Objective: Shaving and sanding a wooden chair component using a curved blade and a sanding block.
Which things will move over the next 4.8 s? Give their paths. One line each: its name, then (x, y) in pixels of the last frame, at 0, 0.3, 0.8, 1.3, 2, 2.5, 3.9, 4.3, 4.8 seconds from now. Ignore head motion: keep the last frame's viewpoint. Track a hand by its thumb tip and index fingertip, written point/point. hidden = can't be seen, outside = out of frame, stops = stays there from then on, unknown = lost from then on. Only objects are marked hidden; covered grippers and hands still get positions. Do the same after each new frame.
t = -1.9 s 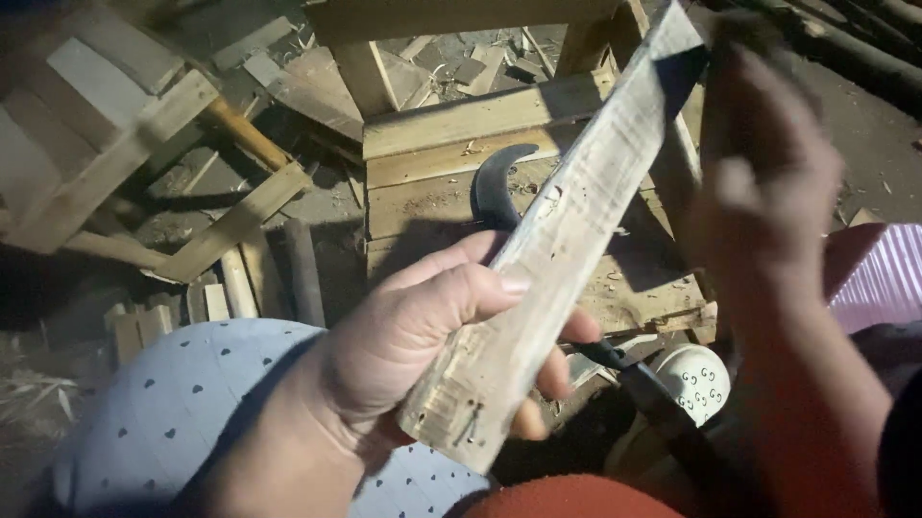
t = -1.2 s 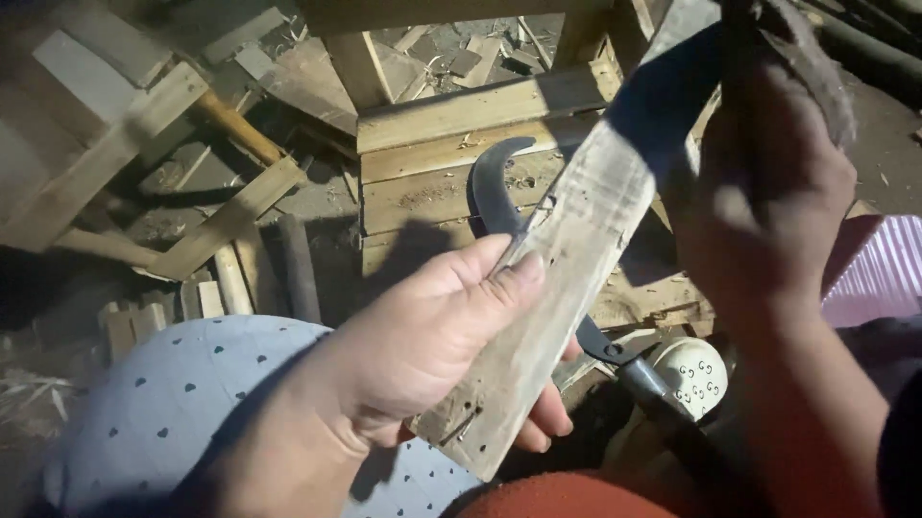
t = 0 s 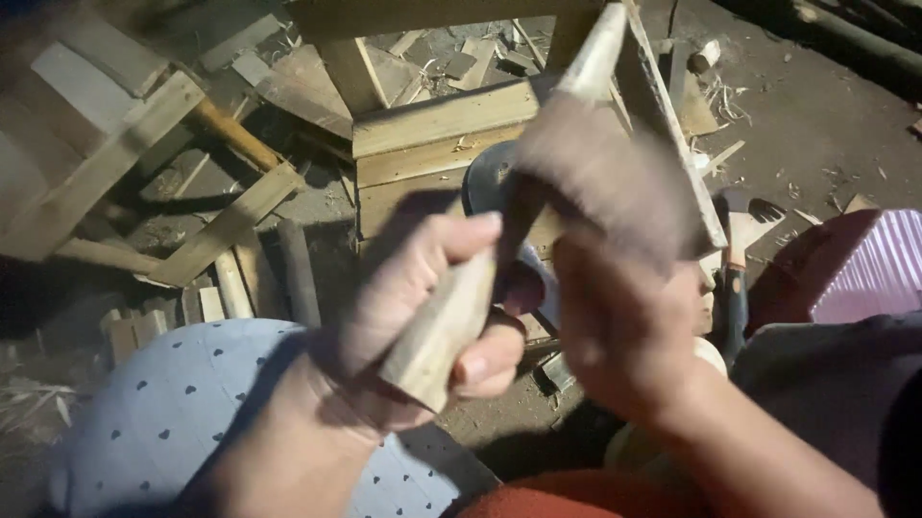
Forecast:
pale wooden slat: (511, 216) (553, 238) (545, 242) (546, 231) (544, 236) (558, 243) (546, 187) (542, 192) (552, 191)
reddish-brown sandpaper piece: (605, 180) (770, 78) (745, 96) (692, 131) (671, 126) (715, 99) (593, 194) (564, 205) (573, 199)
left hand: (484, 234)/(522, 222) (503, 288)/(498, 354) (493, 270)/(508, 342) (498, 272)/(552, 279) (511, 324)/(561, 262) (530, 360)/(539, 218) (507, 330)/(511, 195) (502, 347)/(503, 260) (499, 353)/(493, 287)
right hand: (588, 267)/(557, 251) (716, 133)/(706, 46) (682, 154)/(675, 74) (583, 163)/(602, 84) (586, 161)/(606, 110) (669, 155)/(664, 166) (584, 275)/(557, 258) (551, 287)/(520, 262) (548, 290)/(509, 236)

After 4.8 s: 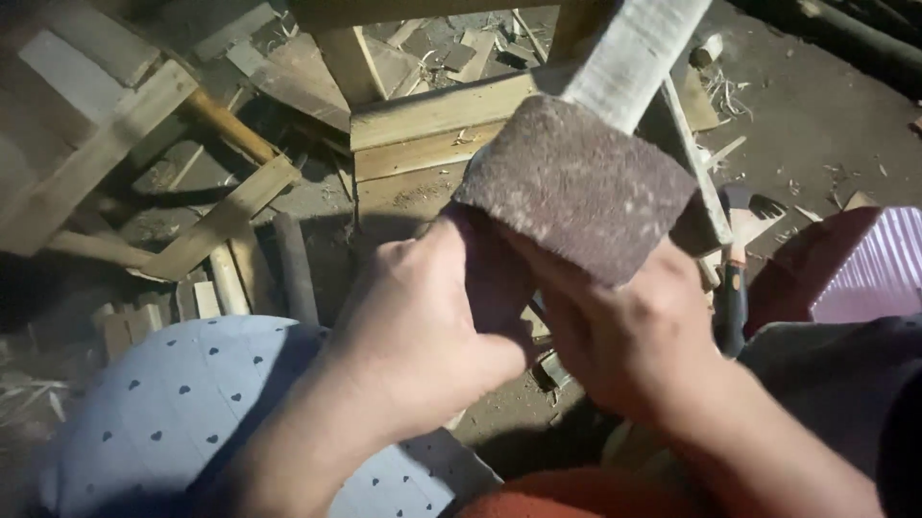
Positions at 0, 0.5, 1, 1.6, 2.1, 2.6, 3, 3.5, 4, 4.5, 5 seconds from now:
pale wooden slat: (555, 180) (566, 184) (575, 180) (539, 149) (503, 108) (477, 110) (375, 94) (465, 93) (559, 119) (579, 138) (568, 170)
reddish-brown sandpaper piece: (579, 187) (576, 192) (572, 179) (678, 126) (552, 141) stops
curved sickle blade: (553, 302) (553, 302) (553, 302) (553, 302) (553, 302) (552, 300) (561, 267) (681, 242) (527, 281) (542, 274) (688, 205)
left hand: (498, 346)/(492, 279) (499, 343)/(479, 305) (483, 338)/(468, 309) (518, 278)/(514, 171) (418, 139)/(520, 112) (410, 132)/(496, 80) (303, 77)/(411, 25) (427, 125)/(456, 111) (483, 153)/(516, 157) (507, 135)/(552, 138) (507, 208)/(536, 228)
right hand: (549, 282)/(510, 227) (557, 287)/(518, 244) (560, 284)/(520, 245) (695, 135)/(688, 81) (590, 252)/(597, 243) (567, 355)/(591, 294) (583, 353)/(592, 340) (726, 435)/(652, 361) (626, 460)/(592, 449) (629, 436)/(605, 427) (681, 330)/(675, 345)

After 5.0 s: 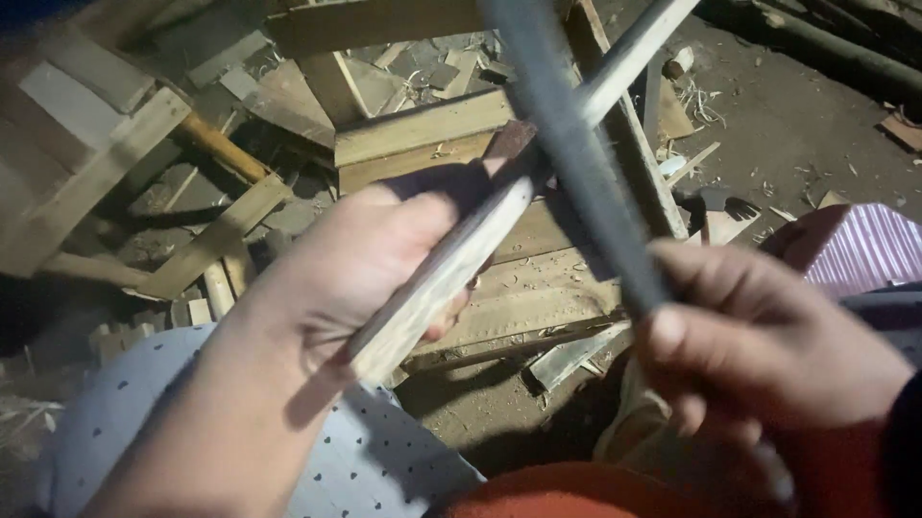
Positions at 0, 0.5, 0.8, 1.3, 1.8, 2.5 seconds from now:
pale wooden slat: (533, 173) (531, 168) (533, 166) (527, 174) (524, 181) (549, 186)
curved sickle blade: (594, 187) (580, 197) (536, 236) (597, 188) (636, 172) (685, 147)
left hand: (478, 211)/(509, 229) (465, 219)/(495, 245) (463, 189)/(485, 179) (442, 210)/(450, 238) (443, 208)/(486, 208) (434, 253)/(491, 228)
right hand: (645, 316)/(642, 331) (631, 327)/(626, 350) (614, 389)/(608, 385) (646, 319)/(619, 320) (673, 296)/(674, 306) (711, 252)/(676, 256)

